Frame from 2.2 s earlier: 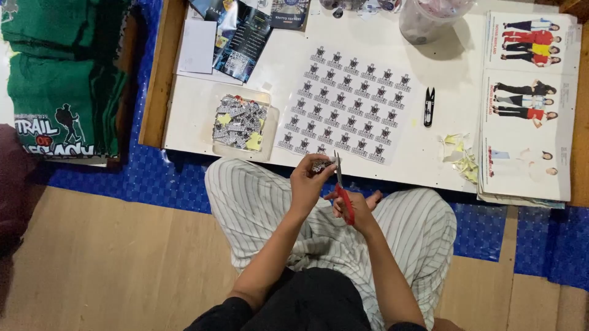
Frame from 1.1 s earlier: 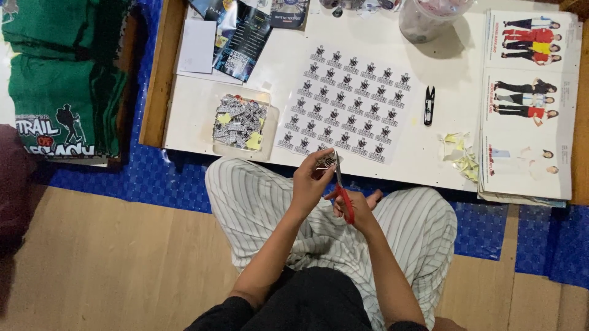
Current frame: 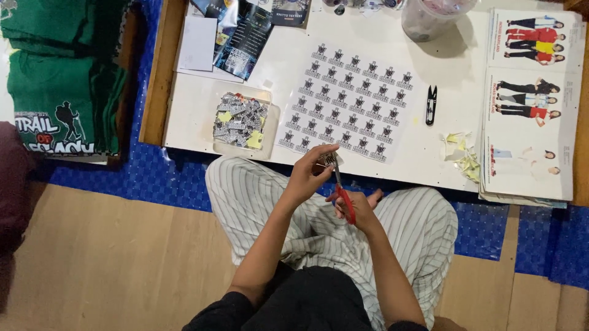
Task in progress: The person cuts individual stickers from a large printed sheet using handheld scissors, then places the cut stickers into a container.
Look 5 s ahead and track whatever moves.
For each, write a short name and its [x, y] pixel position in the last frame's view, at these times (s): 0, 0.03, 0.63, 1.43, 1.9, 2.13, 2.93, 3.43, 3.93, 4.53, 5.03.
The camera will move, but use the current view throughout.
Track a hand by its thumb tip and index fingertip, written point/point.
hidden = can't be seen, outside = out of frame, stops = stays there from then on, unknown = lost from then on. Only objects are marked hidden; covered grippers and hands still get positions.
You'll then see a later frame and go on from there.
left hand: [332, 168]/[338, 146] [332, 168]/[338, 147] [328, 170]/[339, 150] [326, 169]/[338, 151] [327, 169]/[340, 150] [331, 166]/[338, 150] [333, 166]/[330, 146] [328, 159]/[318, 156] [329, 160]/[316, 151] [332, 166]/[314, 145] [333, 167]/[315, 145]
right hand: [333, 197]/[341, 211] [333, 197]/[341, 211] [334, 201]/[332, 207] [336, 201]/[331, 206] [336, 201]/[330, 205] [339, 201]/[329, 202] stops

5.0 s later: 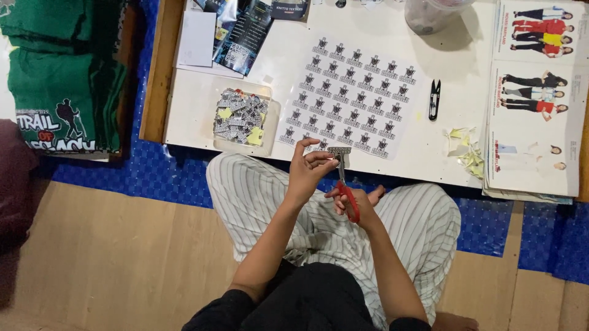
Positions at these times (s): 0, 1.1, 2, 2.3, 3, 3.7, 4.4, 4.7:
small black-and-white sticker: [339, 154] [335, 155] [337, 160] [337, 160] [337, 161] [335, 158] [326, 149] [330, 153]
left hand: [335, 163]/[317, 141] [336, 162]/[327, 153] [339, 165]/[337, 162] [341, 164]/[339, 163] [342, 165]/[338, 164] [339, 162]/[337, 162] [329, 150]/[318, 144] [339, 154]/[335, 145]
right hand: [343, 196]/[330, 196] [345, 192]/[334, 197] [347, 191]/[335, 195] [347, 192]/[343, 199] [346, 194]/[346, 198] [349, 192]/[344, 196] [338, 191]/[335, 189] [337, 187]/[334, 192]

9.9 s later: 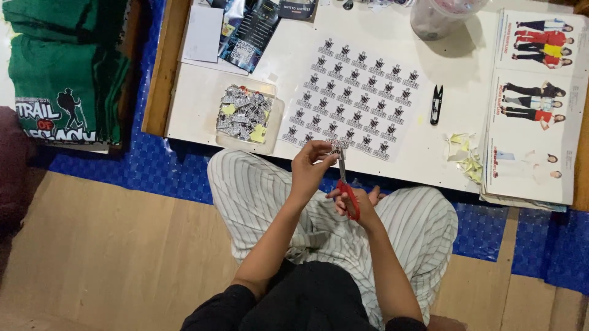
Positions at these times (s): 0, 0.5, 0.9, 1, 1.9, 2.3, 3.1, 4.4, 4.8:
left hand: [336, 156]/[329, 142] [340, 159]/[330, 144] [340, 158]/[327, 144] [341, 157]/[327, 144] [342, 158]/[331, 151] [341, 158]/[331, 155] [338, 153]/[336, 149] stops

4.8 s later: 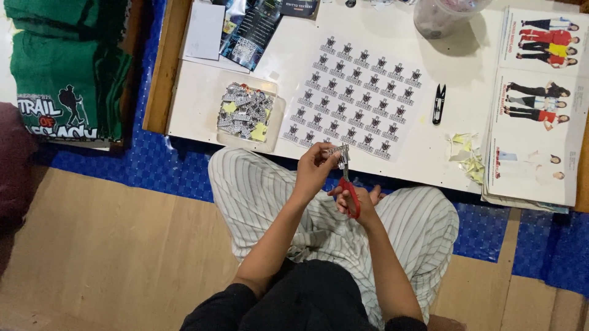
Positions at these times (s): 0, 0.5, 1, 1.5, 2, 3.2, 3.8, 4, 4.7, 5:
small black-and-white sticker: [340, 154] [341, 156] [342, 157] [348, 159] [344, 160] [339, 158] [341, 161] [341, 161] [349, 161] [349, 161]
left hand: [339, 154]/[337, 149] [340, 158]/[343, 147] [341, 157]/[342, 147] [345, 159]/[341, 158] [341, 160]/[338, 152] [335, 148]/[329, 146] [339, 153]/[331, 151] [339, 153]/[331, 150] [346, 163]/[344, 150] [347, 163]/[344, 151]

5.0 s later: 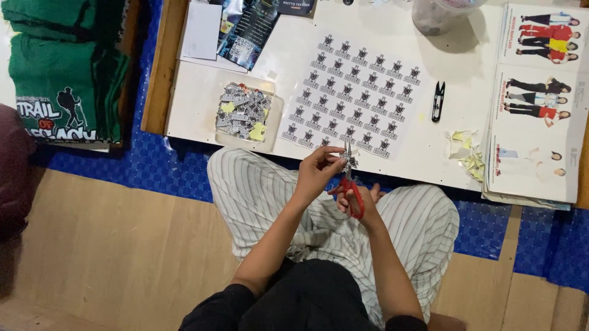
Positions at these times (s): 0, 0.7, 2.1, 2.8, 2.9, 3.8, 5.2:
red-handled scissors: [349, 181] [351, 181] [380, 162] [403, 163] [400, 159] [398, 158] [357, 178]
small black-and-white sticker: [348, 160] [350, 160] [294, 117] [204, 126] [204, 126] [198, 126] hidden
left hand: [345, 162]/[343, 150] [347, 160]/[344, 149] [294, 121]/[288, 112] [317, 149]/[314, 137] [319, 152]/[317, 140] [206, 132]/[197, 121] [313, 154]/[314, 136]
right hand: [349, 186]/[338, 198] [348, 184]/[340, 194] [375, 161]/[362, 170] [411, 156]/[385, 161] [402, 152]/[379, 159] [400, 152]/[377, 158] [343, 189]/[356, 189]

